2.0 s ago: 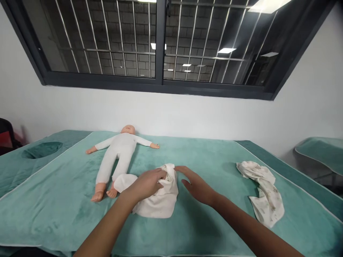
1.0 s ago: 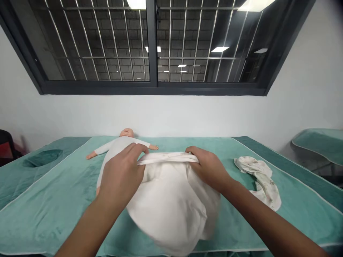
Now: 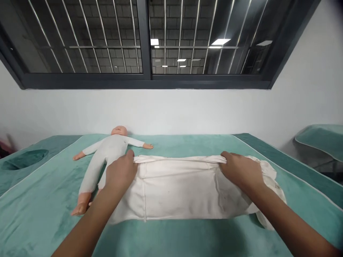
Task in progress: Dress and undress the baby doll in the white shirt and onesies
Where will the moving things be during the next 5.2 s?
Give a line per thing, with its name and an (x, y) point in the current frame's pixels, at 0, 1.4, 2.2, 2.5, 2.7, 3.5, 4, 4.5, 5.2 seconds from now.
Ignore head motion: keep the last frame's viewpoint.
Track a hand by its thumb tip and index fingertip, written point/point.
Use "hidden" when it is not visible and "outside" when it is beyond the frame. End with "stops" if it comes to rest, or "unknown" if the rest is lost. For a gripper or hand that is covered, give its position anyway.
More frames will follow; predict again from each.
white baby shirt: (180, 188) (173, 171) (173, 171) (173, 171) (173, 171) (178, 171) (177, 172) (179, 173) (181, 175)
left hand: (132, 162)/(133, 159) (164, 159)/(162, 154) (160, 182)/(166, 172) (151, 192)/(157, 190) (150, 190)/(154, 193) (129, 159)/(133, 157) (166, 171)/(167, 166) (173, 171)/(170, 163) (180, 162)/(178, 155)
right hand: (225, 163)/(223, 163) (182, 158)/(184, 154) (173, 175)/(175, 164) (175, 192)/(176, 176) (179, 203)/(177, 182) (151, 176)/(154, 165) (136, 228)/(136, 204) (218, 163)/(221, 162) (222, 151)/(221, 151)

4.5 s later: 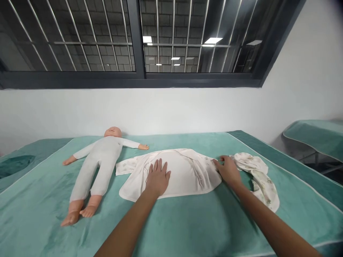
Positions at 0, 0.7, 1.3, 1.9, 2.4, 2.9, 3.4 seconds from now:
white baby shirt: (176, 173) (177, 175) (163, 179) stops
left hand: (169, 172)/(167, 163) (177, 162)/(175, 155) (177, 158)/(176, 152) (176, 171)/(173, 161) (173, 177)/(168, 166) (162, 161)/(155, 154) (162, 163)/(155, 157)
right hand: (213, 161)/(216, 160) (217, 149)/(216, 149) (197, 157)/(195, 153) (206, 156)/(206, 152) (171, 167)/(171, 159) (170, 158)/(173, 151) (171, 162)/(174, 154)

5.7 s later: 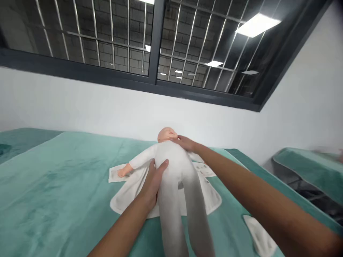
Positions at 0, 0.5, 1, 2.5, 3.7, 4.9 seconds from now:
white baby shirt: (154, 191) (154, 191) (154, 191) (157, 186) (168, 183) (168, 183)
baby doll: (175, 168) (186, 179) (178, 175) (183, 175) stops
left hand: (168, 161)/(160, 156) (171, 171)/(172, 179) (159, 173)/(163, 172) (150, 159)/(148, 165) (156, 160)/(156, 156) (152, 212)/(151, 213)
right hand: (170, 139)/(170, 140) (182, 153)/(184, 148) (155, 173)/(158, 172) (193, 155)/(195, 164) (183, 158)/(191, 172) (179, 163)/(174, 174)

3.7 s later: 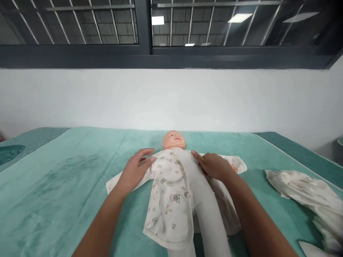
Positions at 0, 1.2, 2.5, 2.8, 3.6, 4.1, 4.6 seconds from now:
white baby shirt: (170, 193) (170, 193) (200, 196) (222, 192) (181, 183) (177, 177) (171, 184)
baby doll: (188, 182) (188, 182) (167, 181) (169, 173) (172, 189) stops
left hand: (154, 157)/(156, 151) (146, 235)/(148, 233) (190, 159)/(195, 161) (195, 157)/(195, 150) (181, 145)/(180, 139) (168, 149)/(178, 144) (144, 182)/(147, 186)
right hand: (194, 152)/(207, 171) (187, 160)/(183, 172) (209, 166)/(215, 170) (231, 147)/(219, 150) (199, 197)/(180, 169) (210, 209)/(186, 196) (187, 181)/(199, 196)

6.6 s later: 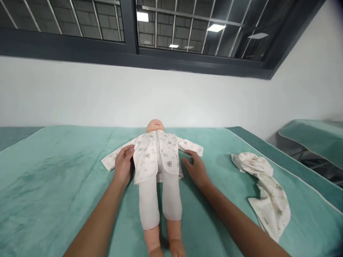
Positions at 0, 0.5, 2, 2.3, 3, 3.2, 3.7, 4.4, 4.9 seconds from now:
white patterned baby pants: (266, 187) (262, 202) hidden hidden hidden hidden hidden hidden hidden
left hand: (134, 149)/(134, 147) (141, 167)/(142, 169) (54, 165)/(37, 161) unknown
right hand: (185, 157)/(185, 152) (235, 166)/(235, 160) unknown

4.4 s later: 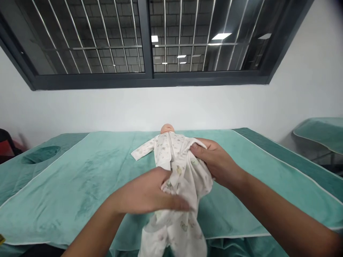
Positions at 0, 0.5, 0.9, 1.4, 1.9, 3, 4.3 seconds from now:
white patterned baby pants: (180, 200) (173, 196) (172, 204) (166, 197) (169, 205) (182, 206) (174, 174)
left hand: (187, 195)/(186, 188) (173, 169)/(179, 167) (169, 161)/(169, 152) (161, 164)/(167, 158) (172, 174)/(173, 173) (183, 180)/(186, 179) (172, 151)/(170, 158)
right hand: (191, 145)/(184, 156) (183, 147)/(172, 152) (177, 201)/(170, 200) (178, 191)/(168, 191) (174, 198)/(163, 194) (191, 189)/(182, 182) (190, 161)/(189, 157)

